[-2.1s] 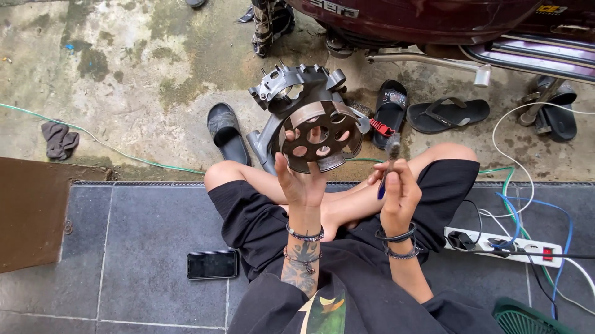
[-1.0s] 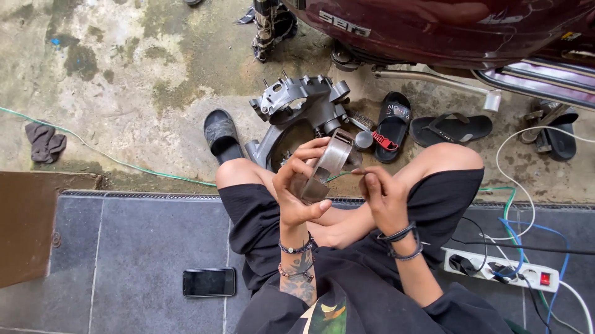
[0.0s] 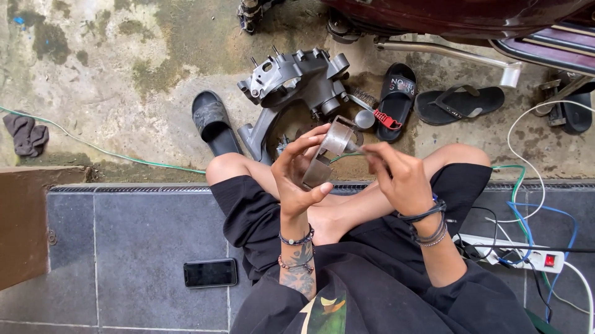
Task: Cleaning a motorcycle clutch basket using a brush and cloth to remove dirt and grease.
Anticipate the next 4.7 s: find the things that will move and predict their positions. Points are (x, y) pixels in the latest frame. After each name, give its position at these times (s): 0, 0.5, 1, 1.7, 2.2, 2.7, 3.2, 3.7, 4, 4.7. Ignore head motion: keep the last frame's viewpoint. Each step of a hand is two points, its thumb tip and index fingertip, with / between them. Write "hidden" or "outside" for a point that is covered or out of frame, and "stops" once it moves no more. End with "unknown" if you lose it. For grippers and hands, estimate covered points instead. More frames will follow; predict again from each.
round metal clutch basket: (329, 153) (328, 153) (320, 147) (332, 163) (327, 159) (322, 154) (320, 143) (321, 146) (321, 142) (323, 149)
small blue-handled brush: (372, 156) (373, 155) (355, 179) (367, 181) (366, 183) (360, 193) (379, 176) (381, 175) (369, 187) (373, 181)
left hand: (339, 187)/(318, 137) (335, 185)/(320, 136) (324, 187)/(318, 120) (338, 203)/(338, 135) (330, 201)/(329, 132) (307, 188)/(299, 113) (269, 152)/(298, 128) (270, 150)/(299, 131) (268, 146)/(300, 128) (272, 148)/(304, 129)
right hand: (370, 156)/(361, 151) (374, 154)/(366, 152) (360, 184)/(355, 179) (364, 184)/(362, 179) (367, 189)/(364, 183) (363, 197)/(360, 192) (381, 178)/(373, 183) (375, 181)/(381, 181) (362, 195)/(371, 191) (365, 186)/(372, 186)

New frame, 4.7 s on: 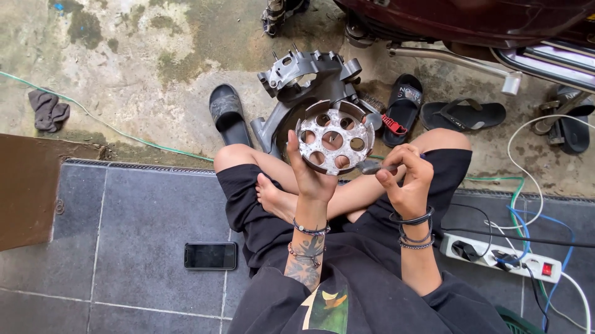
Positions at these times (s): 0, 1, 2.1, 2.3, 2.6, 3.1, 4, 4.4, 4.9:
round metal clutch basket: (335, 137) (339, 134) (355, 133) (353, 133) (341, 135) (344, 133) (342, 135) (336, 132) (336, 134)
small blue-handled brush: (383, 166) (389, 158) (398, 151) (391, 154) (383, 160) (378, 157) (372, 164) (362, 164) (357, 166)
left hand: (287, 133)/(318, 118) (295, 127)/(312, 126) (310, 126)/(336, 132) (307, 125)/(332, 134) (298, 131)/(321, 142) (301, 122)/(324, 136) (298, 126)/(322, 136) (291, 121)/(316, 131) (291, 122)/(317, 127)
right hand: (376, 169)/(382, 172) (379, 163)/(389, 163) (393, 152)/(395, 160) (387, 158)/(390, 165) (387, 162)/(382, 167) (386, 158)/(376, 172) (380, 166)/(363, 182) (371, 167)/(357, 187) (364, 168)/(357, 187)

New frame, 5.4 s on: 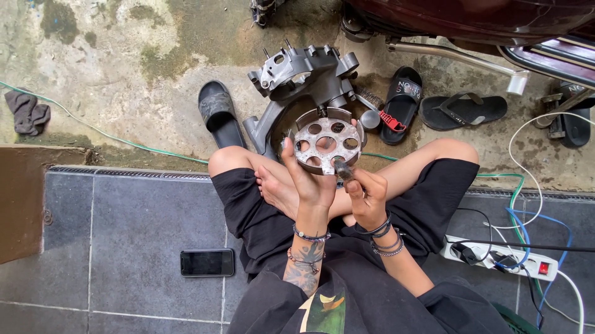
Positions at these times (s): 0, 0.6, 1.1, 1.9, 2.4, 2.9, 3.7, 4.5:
small blue-handled brush: (346, 174) (353, 174) (361, 170) (365, 164) (364, 169) (356, 176) (365, 173) (372, 172)
left hand: (280, 131)/(308, 133) (273, 135)/(301, 131) (270, 137)/(299, 138) (268, 136)/(297, 136) (275, 136)/(305, 133) (273, 140)/(304, 131) (273, 141)/(302, 129) (279, 140)/(300, 143)
right hand: (353, 177)/(348, 195) (354, 174)/(348, 182) (361, 176)/(355, 181) (365, 170)/(357, 176) (358, 175)/(352, 178) (349, 182)/(348, 184) (358, 179)/(353, 183) (362, 182)/(362, 176)

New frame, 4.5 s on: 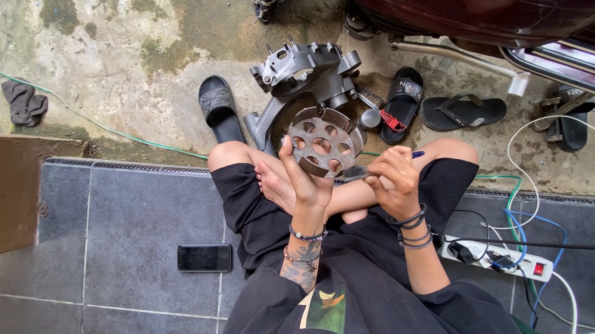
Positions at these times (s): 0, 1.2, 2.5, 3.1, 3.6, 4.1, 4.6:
small blue-handled brush: (374, 171) (361, 181) (351, 178) (362, 177) (358, 184) (358, 187) (363, 187)
left hand: (281, 137)/(302, 141) (287, 144)/(306, 122) (285, 156)/(259, 158) (276, 147)/(296, 109) (299, 154)/(304, 114) (316, 165)/(292, 115) (319, 163)/(293, 114)
right hand: (363, 180)/(363, 174) (359, 185)/(357, 188) (360, 177)/(352, 196) (369, 175)/(357, 184) (363, 188)/(350, 185) (361, 196)/(351, 197) (373, 197)/(353, 197)

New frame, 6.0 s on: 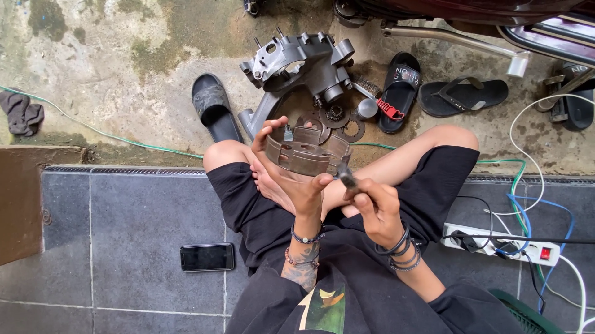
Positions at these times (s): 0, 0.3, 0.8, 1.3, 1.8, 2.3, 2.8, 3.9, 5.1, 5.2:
small blue-handled brush: (350, 184) (359, 181) (357, 182) (351, 190) (356, 181) (369, 174) (364, 179) (372, 175) (371, 178) (378, 166)
left hand: (334, 178)/(270, 127) (343, 183)/(278, 128) (325, 177)/(273, 126) (329, 178)/(275, 126) (327, 176)/(274, 125) (324, 176)/(276, 121) (320, 181)/(277, 125) (324, 185)/(278, 124) (334, 181)/(278, 125) (342, 179)/(281, 125)
right hand: (358, 193)/(345, 200) (366, 193)/(352, 196) (361, 187)/(353, 193) (350, 195)/(345, 198) (364, 190)/(353, 194) (379, 186)/(362, 184) (370, 176)/(356, 175) (375, 177)/(366, 170) (373, 180)/(366, 173) (382, 166)/(372, 162)

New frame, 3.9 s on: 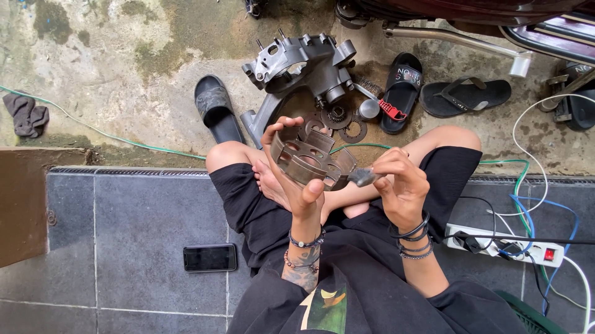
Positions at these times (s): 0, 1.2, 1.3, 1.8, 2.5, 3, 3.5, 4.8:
left hand: (325, 186)/(280, 124) (334, 181)/(279, 125) (343, 180)/(282, 125) (345, 176)/(284, 124) (336, 181)/(282, 126) (339, 180)/(284, 124) (317, 182)/(276, 126) (316, 179)/(278, 124)
right hand: (376, 178)/(367, 170) (374, 180)/(368, 174) (384, 166)/(374, 162) (371, 177)/(363, 172) (356, 189)/(361, 182) (365, 179)/(366, 173) (355, 187)/(356, 185) (360, 182)/(361, 177)

